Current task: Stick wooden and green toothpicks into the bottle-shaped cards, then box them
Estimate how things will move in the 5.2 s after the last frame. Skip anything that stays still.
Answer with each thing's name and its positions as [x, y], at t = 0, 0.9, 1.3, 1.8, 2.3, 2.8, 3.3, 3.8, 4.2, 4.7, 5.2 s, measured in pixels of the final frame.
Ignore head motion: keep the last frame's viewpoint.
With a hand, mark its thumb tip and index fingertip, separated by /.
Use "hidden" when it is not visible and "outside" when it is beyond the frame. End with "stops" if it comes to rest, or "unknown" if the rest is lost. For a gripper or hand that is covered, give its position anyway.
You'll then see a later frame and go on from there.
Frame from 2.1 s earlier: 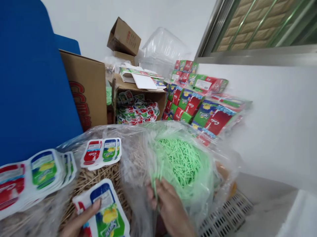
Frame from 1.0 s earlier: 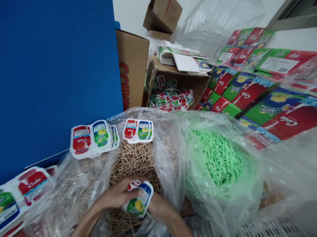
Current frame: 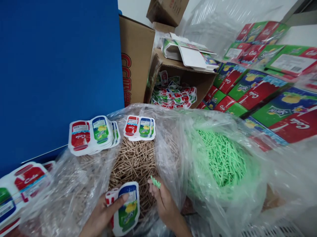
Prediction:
cola and lemon bottle-shaped card: [123, 208] [131, 201] [130, 201] [129, 202] [131, 208] [141, 201] [145, 205] [138, 213] [138, 202] [134, 204] [139, 202]
bunch of green toothpicks: [156, 183] [163, 192] [163, 192] [162, 191] [164, 188] [163, 182] [154, 185] [161, 195] [153, 190] [148, 196] hidden
left hand: [131, 193]/[131, 196] [137, 187]/[135, 194] [136, 187]/[134, 193] [135, 189]/[133, 193] [136, 194]/[132, 202] [142, 203]/[137, 211] [140, 204]/[151, 195] [148, 210]/[145, 208] [144, 208]/[147, 201] [141, 204]/[145, 197] [145, 206]/[146, 199]
right hand: [154, 186]/[146, 181] [159, 195]/[152, 188] [159, 195]/[152, 188] [158, 195]/[152, 188] [161, 191]/[154, 185] [162, 181]/[157, 179] [151, 185]/[143, 188] [159, 195]/[148, 191] [148, 196]/[143, 182] [153, 204]/[144, 193] [218, 166]/[213, 166]

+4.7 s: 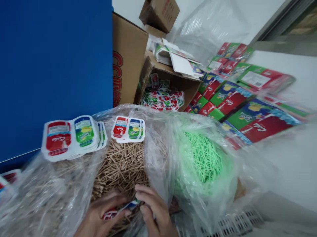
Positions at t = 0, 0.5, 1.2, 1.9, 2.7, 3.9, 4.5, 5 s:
cola and lemon bottle-shaped card: [121, 210] [128, 208] [132, 212] [130, 214] [132, 200] [61, 138] [67, 138] [67, 138]
left hand: [129, 209]/[134, 201] [133, 211]/[135, 204] [139, 216]/[140, 207] [139, 218]/[139, 209] [125, 204]/[126, 189] [47, 132]/[41, 119] [122, 123]/[120, 119] [119, 118]/[117, 115]
right hand: [143, 207]/[133, 197] [201, 165]/[197, 166] [179, 202]/[181, 196] [152, 207]/[146, 202] [153, 192]/[147, 191] [76, 129]/[78, 117] [113, 190]/[104, 194] [166, 202]/[159, 198]

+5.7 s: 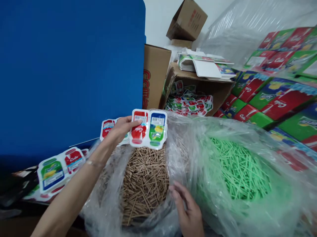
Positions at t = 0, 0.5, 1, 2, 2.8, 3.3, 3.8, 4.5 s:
cola and lemon bottle-shaped card: [149, 128] [112, 183] [108, 192] [115, 192] [114, 190] [108, 190] [150, 227] [155, 220]
bunch of wooden toothpicks: hidden hidden hidden hidden hidden [160, 177] [155, 172] [153, 176]
left hand: [143, 121]/[143, 122] [106, 179]/[106, 182] [99, 190]/[101, 187] [107, 190]/[109, 187] [104, 185]/[107, 185] [97, 187]/[98, 190] [139, 214]/[142, 224] [145, 203]/[150, 209]
right hand: [174, 192]/[172, 183] [163, 186]/[155, 180] [168, 191]/[160, 182] [165, 182]/[161, 174] [166, 186]/[160, 178] [159, 177]/[155, 176] [152, 173]/[150, 165] [151, 174]/[150, 172]

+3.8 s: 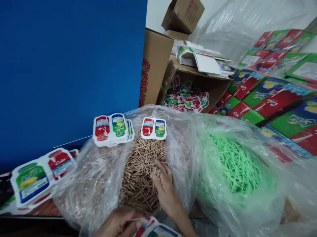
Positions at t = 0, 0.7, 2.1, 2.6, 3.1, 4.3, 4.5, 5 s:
cola and lemon bottle-shaped card: [155, 230] [158, 221] [123, 187] [122, 187] [125, 187] [134, 197] [139, 201] [148, 211]
bunch of wooden toothpicks: [157, 172] [156, 177] [161, 177] [159, 178] [167, 189] [170, 188] [174, 186] [165, 175]
left hand: [144, 219]/[146, 228] [148, 206]/[153, 212] [121, 186]/[115, 185] [118, 186]/[114, 185] [121, 181]/[119, 180] [135, 186]/[132, 188] [138, 186]/[135, 191] [152, 198]/[152, 190]
right hand: [154, 174]/[151, 165] [154, 175]/[151, 172] [159, 177]/[154, 179] [156, 178]/[153, 182] [162, 187]/[156, 192] [165, 188]/[158, 190] [169, 185]/[163, 187] [161, 174]/[153, 178]

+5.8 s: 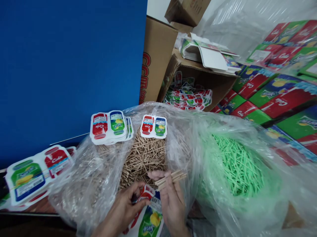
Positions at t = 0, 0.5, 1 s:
cola and lemon bottle-shaped card: [146, 214] [144, 215] [146, 200]
bunch of wooden toothpicks: [170, 180] [161, 189] [152, 185]
left hand: [148, 197]/[147, 189] [147, 199]/[145, 195] [142, 192]/[151, 189]
right hand: [169, 176]/[158, 174] [157, 188]/[147, 185] [152, 192]/[153, 171]

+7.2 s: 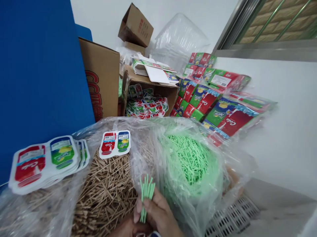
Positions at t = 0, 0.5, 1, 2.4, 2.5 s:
cola and lemon bottle-shaped card: hidden outside outside [109, 225] [109, 226]
bunch of green toothpicks: [146, 196] [131, 202] [128, 207] [139, 204] [138, 204]
right hand: [147, 199]/[139, 189] [129, 206]/[124, 216] [128, 213]/[123, 205] [136, 209]/[130, 216] [136, 209]/[129, 216]

